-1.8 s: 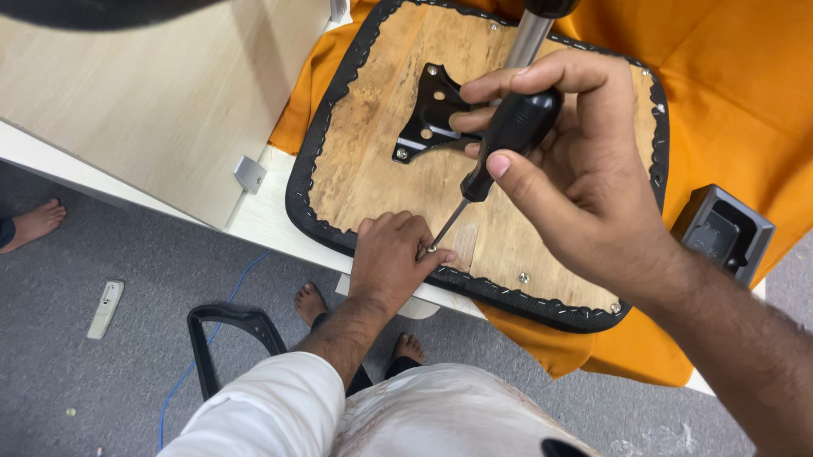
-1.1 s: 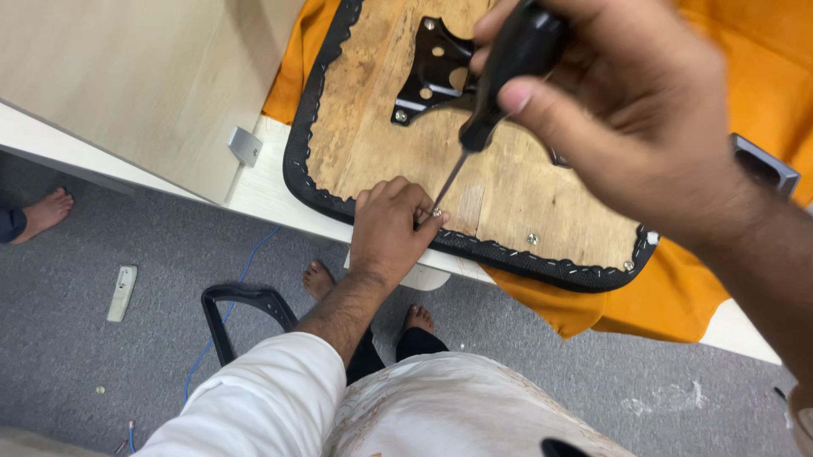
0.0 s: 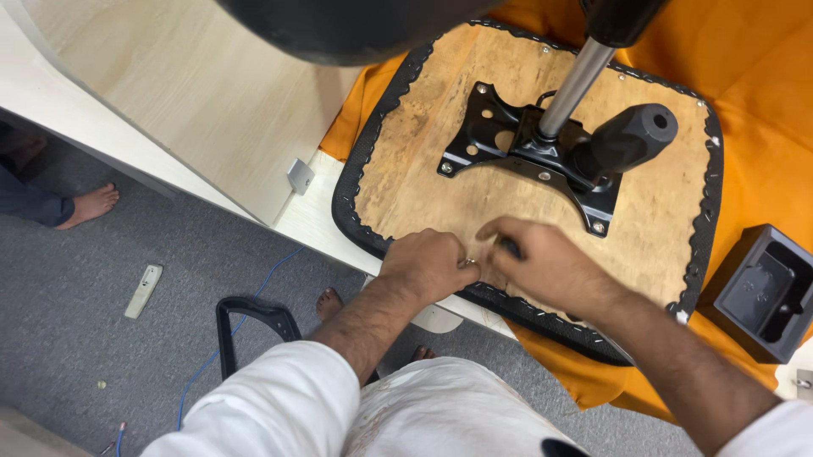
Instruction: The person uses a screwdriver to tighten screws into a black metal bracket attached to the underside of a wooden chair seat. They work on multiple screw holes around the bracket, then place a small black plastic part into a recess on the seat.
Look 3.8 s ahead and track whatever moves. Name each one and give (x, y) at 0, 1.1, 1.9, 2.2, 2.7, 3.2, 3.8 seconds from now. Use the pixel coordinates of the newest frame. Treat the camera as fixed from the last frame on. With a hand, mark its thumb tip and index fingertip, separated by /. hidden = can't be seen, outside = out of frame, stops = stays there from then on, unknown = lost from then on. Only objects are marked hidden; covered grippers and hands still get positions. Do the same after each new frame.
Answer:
black-handled screwdriver: (511, 246) (571, 285) (484, 261) (488, 259) (578, 281) (590, 289) (492, 259)
left hand: (472, 274)/(454, 274) (461, 268)/(463, 258) (464, 269)/(464, 260) (466, 269)/(465, 261) (461, 271)/(457, 263) (465, 270)/(464, 262) (467, 269)/(464, 259)
right hand: (484, 248)/(475, 238) (467, 270)/(475, 260) (468, 267)/(481, 262) (473, 269)/(488, 267) (470, 266)/(475, 262) (474, 271)/(488, 267) (475, 270)/(492, 269)

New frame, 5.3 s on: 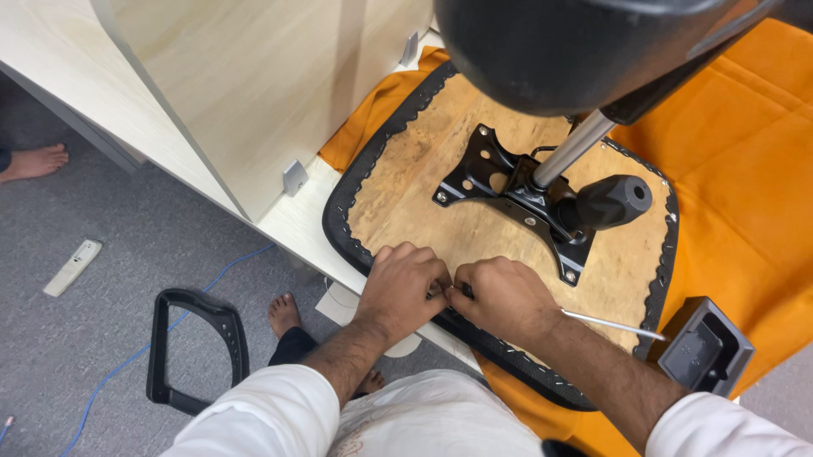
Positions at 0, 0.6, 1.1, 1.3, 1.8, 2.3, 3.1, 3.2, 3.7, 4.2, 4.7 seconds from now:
black-handled screwdriver: (561, 314) (588, 311) (648, 335) (692, 307) (675, 322) (671, 339) (653, 347) (657, 334) (658, 361) (641, 325) (633, 333)
silver screw: hidden (460, 258) (445, 226) (457, 228) stops
silver screw: hidden (546, 353) (546, 353) (546, 353) (557, 350) (582, 358) (606, 362) (604, 362) (611, 358) (572, 352) (563, 351)
left hand: (445, 298)/(441, 291) (457, 267)/(457, 260) (452, 232)/(450, 211) (455, 233)/(456, 205) (532, 346)/(546, 336) (535, 344)/(542, 340) (533, 348)/(538, 342) (533, 351)/(539, 343) (538, 351)/(541, 342) (534, 352)/(537, 343) (532, 354)/(534, 342)
right hand: (453, 296)/(467, 298) (490, 284)/(493, 260) (655, 296)/(660, 253) (744, 274)/(746, 268) (730, 297)/(763, 292) (808, 292)/(758, 337) (725, 300)/(672, 315) (722, 284)/(680, 288) (677, 318)/(639, 349) (660, 325)/(656, 284) (685, 336)/(661, 294)

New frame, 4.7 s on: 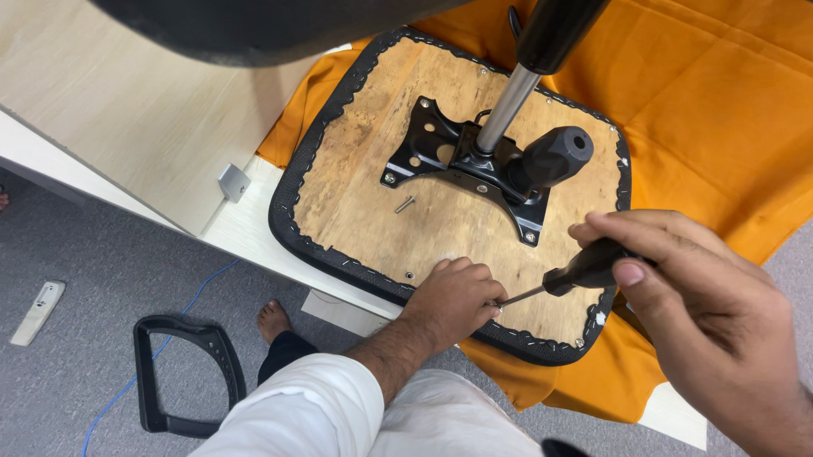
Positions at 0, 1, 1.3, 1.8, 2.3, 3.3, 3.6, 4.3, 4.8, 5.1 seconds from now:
black-handled screwdriver: (569, 277) (572, 276) (572, 279) (577, 279) (574, 277) (576, 264) (571, 269) (587, 260) (584, 265) (577, 274)
silver screw: (495, 305) (498, 307) (498, 308) (498, 310) (501, 310) (510, 303) stops
right hand: (616, 271)/(591, 233) (612, 278)/(595, 231) (614, 264)/(590, 225) (620, 269)/(600, 214) (616, 271)/(596, 214) (620, 266)/(595, 221) (599, 272)/(591, 219) (617, 260)/(602, 210) (617, 268)/(609, 219) (611, 263)/(598, 222)

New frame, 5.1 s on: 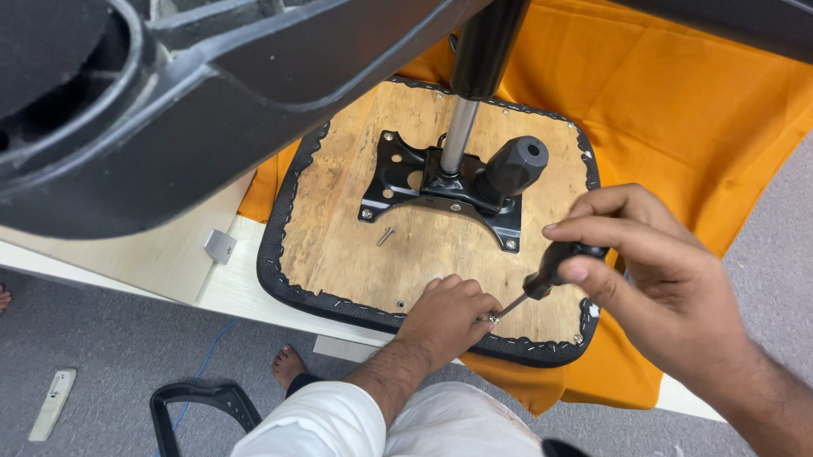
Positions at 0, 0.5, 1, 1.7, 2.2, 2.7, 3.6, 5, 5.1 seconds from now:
black-handled screwdriver: (544, 279) (543, 277) (539, 281) (550, 274) (544, 273) (548, 266) (556, 263) (552, 269) (552, 261)
right hand: (572, 263)/(553, 227) (573, 265)/(554, 220) (565, 270)/(546, 224) (578, 259)/(561, 213) (570, 262)/(552, 215) (583, 256)/(561, 215) (587, 252)/(570, 215) (580, 253)/(559, 216) (593, 246)/(562, 214)

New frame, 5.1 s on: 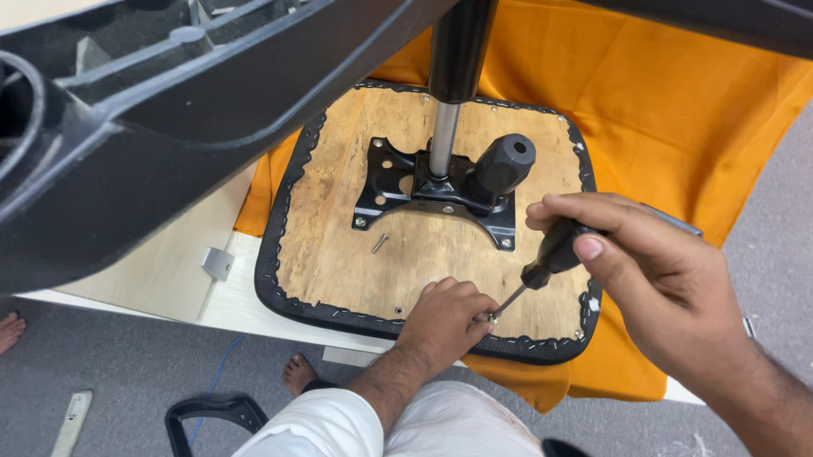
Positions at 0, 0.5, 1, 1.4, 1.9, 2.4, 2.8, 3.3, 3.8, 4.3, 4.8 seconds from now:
black-handled screwdriver: (542, 267) (536, 271) (549, 278) (546, 274) (542, 277) (538, 274) (544, 278) (553, 284) (550, 273) (561, 279) (560, 283)
right hand: (583, 251)/(551, 220) (577, 247)/(547, 225) (594, 261)/(570, 210) (588, 253)/(568, 213) (587, 258)/(562, 224) (584, 246)/(554, 219) (588, 246)/(560, 213) (587, 272)/(576, 207) (577, 264)/(567, 201) (615, 265)/(598, 213) (573, 280)/(570, 212)

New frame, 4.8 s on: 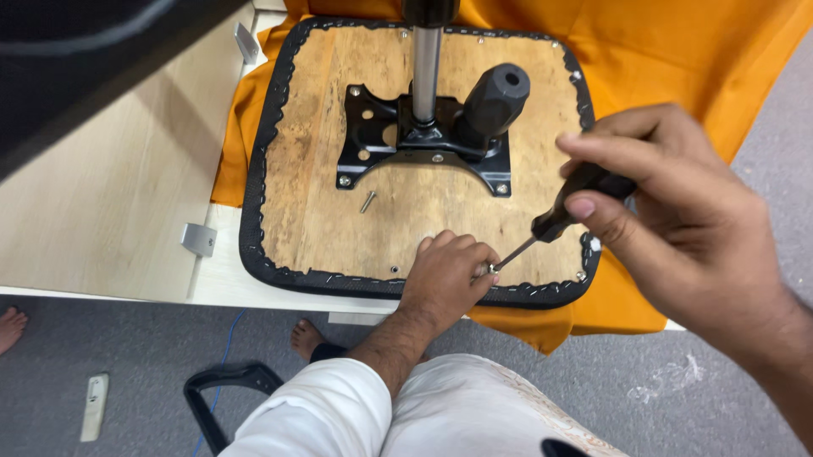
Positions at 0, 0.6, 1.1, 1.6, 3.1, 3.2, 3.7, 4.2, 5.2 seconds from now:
black-handled screwdriver: (559, 217) (548, 222) (525, 227) (522, 227) (536, 214) (541, 220) (538, 230) (535, 224) (538, 214)
right hand: (574, 213)/(564, 133) (560, 225)/(566, 166) (538, 226)/(533, 170) (540, 229)/(538, 173) (576, 181)/(557, 139) (574, 187)/(558, 149) (577, 204)/(549, 179) (572, 209)/(545, 169) (595, 176)/(557, 145)

